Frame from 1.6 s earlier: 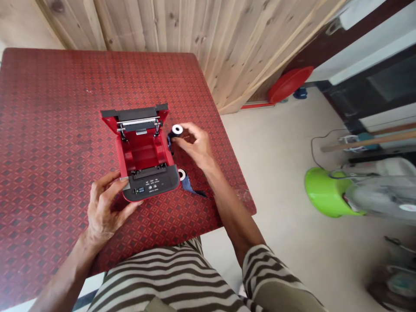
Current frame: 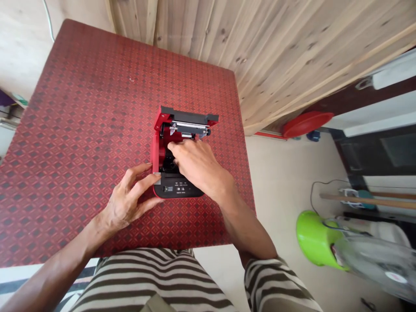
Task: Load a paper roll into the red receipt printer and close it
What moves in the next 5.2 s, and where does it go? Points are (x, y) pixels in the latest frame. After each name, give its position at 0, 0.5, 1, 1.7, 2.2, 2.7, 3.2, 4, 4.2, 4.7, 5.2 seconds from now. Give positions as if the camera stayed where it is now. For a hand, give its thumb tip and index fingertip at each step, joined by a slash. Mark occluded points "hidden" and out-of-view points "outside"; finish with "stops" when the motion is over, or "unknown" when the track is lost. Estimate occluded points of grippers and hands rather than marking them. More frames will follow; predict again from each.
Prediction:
black paper roll with white core: (171, 159) (177, 157) (184, 154) hidden hidden hidden hidden (174, 158) (170, 157) (233, 165) (206, 178)
left hand: (160, 197)/(159, 174) (160, 197)/(159, 174) (189, 146)/(184, 83) (175, 196)/(179, 166) (157, 195)/(159, 177) (159, 194)/(158, 174) (160, 194)/(158, 176) (159, 192)/(156, 172) stops
right hand: (178, 152)/(171, 156) (179, 173)/(165, 171) (187, 172)/(175, 175) (209, 172)/(215, 157) (208, 190)/(204, 177) (206, 194)/(201, 172) (204, 194)/(200, 173) (177, 154)/(171, 158) (169, 150)/(165, 158) (220, 171)/(226, 161) (203, 189)/(203, 171)

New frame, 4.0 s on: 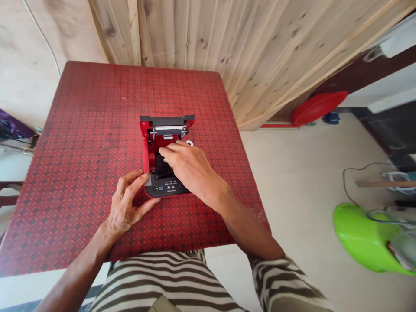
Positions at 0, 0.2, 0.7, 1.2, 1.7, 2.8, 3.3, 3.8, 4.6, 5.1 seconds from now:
black paper roll with white core: (189, 144) (189, 144) (189, 144) (189, 144) (191, 145) (164, 159) (165, 158) (169, 157) hidden hidden
black paper roll with white core: (163, 161) (162, 161) (213, 160) (199, 177) stops
left hand: (155, 195)/(146, 175) (156, 196)/(148, 174) (156, 196)/(146, 174) (156, 194)/(146, 173) (156, 194)/(146, 172) (156, 199)/(146, 174) (153, 200)/(141, 166) (158, 138)/(148, 98) (170, 198)/(174, 169) (162, 196)/(156, 170)
right hand: (166, 158)/(162, 162) (160, 155)/(159, 162) (205, 168)/(209, 157) (199, 188)/(196, 171) (187, 150)/(187, 144) (170, 157)/(167, 162) (169, 177)/(166, 178) (176, 167)/(169, 171) (183, 182)/(170, 178) (197, 157)/(191, 158)

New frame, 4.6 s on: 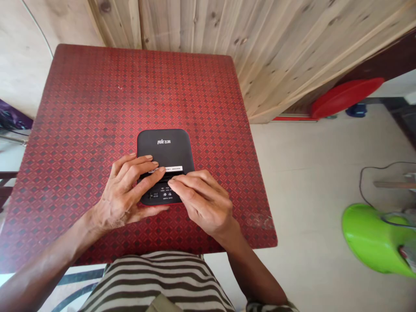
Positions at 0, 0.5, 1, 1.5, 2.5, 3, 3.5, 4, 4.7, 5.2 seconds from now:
black paper roll with white core: hidden hidden hidden hidden (160, 160) (214, 131) (194, 140) stops
black paper roll with white core: (198, 180) (198, 180) (198, 180) (198, 180) (198, 180) (198, 180) (198, 180) (220, 180) (162, 158) (161, 158)
left hand: (165, 205)/(168, 175) (157, 201)/(147, 176) (152, 201)/(142, 182) (150, 201)/(141, 183) (155, 198)/(139, 170) stops
right hand: (179, 190)/(162, 187) (198, 156)/(191, 157) (196, 157)/(190, 158) (197, 156)/(191, 157) (159, 159)/(157, 158) (208, 138)/(213, 129) (203, 153)/(205, 139) (209, 189)/(209, 175) (165, 158)/(161, 161) (166, 157)/(161, 161)

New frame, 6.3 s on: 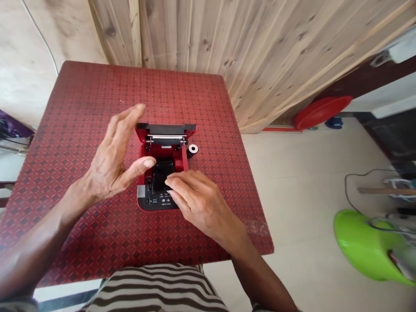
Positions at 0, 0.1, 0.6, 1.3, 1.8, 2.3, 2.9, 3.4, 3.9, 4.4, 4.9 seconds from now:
black paper roll with white core: (192, 151) (192, 151) (192, 151) (192, 151) (192, 151) (192, 151) (192, 151) (192, 151) (192, 151) (192, 151) (161, 169)
black paper roll with white core: (164, 167) (164, 168) hidden hidden hidden (163, 168) (160, 164) (205, 165) (193, 180) stops
left hand: (153, 167)/(143, 111) (159, 167)/(151, 115) (164, 214)/(163, 177) (150, 206)/(140, 187) (150, 206)/(144, 187) (150, 206)/(144, 187) (148, 207)/(143, 186) (150, 206)/(142, 185) (156, 206)/(142, 178) stops
right hand: (172, 188)/(165, 188) (173, 189)/(166, 189) (169, 193)/(169, 192) (199, 193)/(189, 185) (198, 197)/(185, 182) (198, 197)/(185, 183) (159, 161)/(156, 164) (195, 175)/(199, 161) (194, 186)/(191, 176) (189, 156)/(186, 146) (170, 172)/(164, 171)

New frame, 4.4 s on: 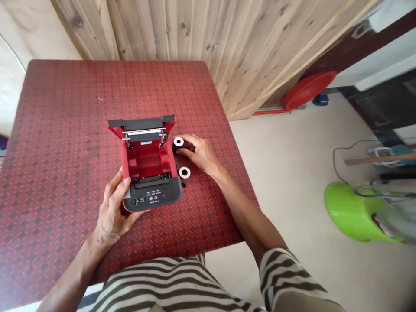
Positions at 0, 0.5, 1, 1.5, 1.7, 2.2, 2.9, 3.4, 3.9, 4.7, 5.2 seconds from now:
black paper roll with white core: (178, 144) (144, 167) (147, 166) (145, 165) (147, 163) (148, 171) hidden hidden hidden (145, 168) (145, 165)
left hand: (145, 204)/(126, 180) (146, 205)/(127, 181) (146, 205)/(128, 180) (143, 216)/(114, 178) (124, 205)/(98, 144) (137, 183)/(136, 139) (153, 207)/(149, 176) (140, 205)/(128, 190) stops
right hand: (177, 150)/(173, 139) (154, 169)/(149, 168) (148, 160)/(147, 166) (149, 187)/(146, 187) (152, 178)/(149, 184) (165, 190)/(153, 193) (179, 180)/(171, 177) (187, 158)/(181, 158) (187, 158)/(182, 157) (144, 154)/(139, 156) (143, 156)/(139, 157)

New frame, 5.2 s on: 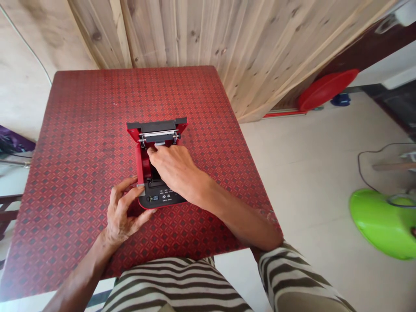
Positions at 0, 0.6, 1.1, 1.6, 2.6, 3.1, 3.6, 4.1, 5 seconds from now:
black paper roll with white core: (157, 166) (194, 137) (187, 147) stops
black paper roll with white core: (195, 173) (195, 173) (195, 173) (216, 171) (158, 166) (157, 166) (159, 165) hidden hidden
left hand: (154, 202)/(143, 187) (153, 201)/(143, 184) (160, 207)/(140, 177) (159, 205)/(141, 177) (160, 205)/(135, 177) (160, 205)/(135, 177) (145, 198)/(114, 142) (169, 216)/(161, 176) (153, 206)/(141, 188)
right hand: (157, 157)/(152, 157) (189, 143)/(194, 137) (204, 169)/(201, 162) (212, 180)/(208, 163) (159, 161)/(155, 165) (163, 163)/(152, 168) (169, 183)/(160, 187) (171, 191)/(165, 189) (201, 165)/(197, 166)

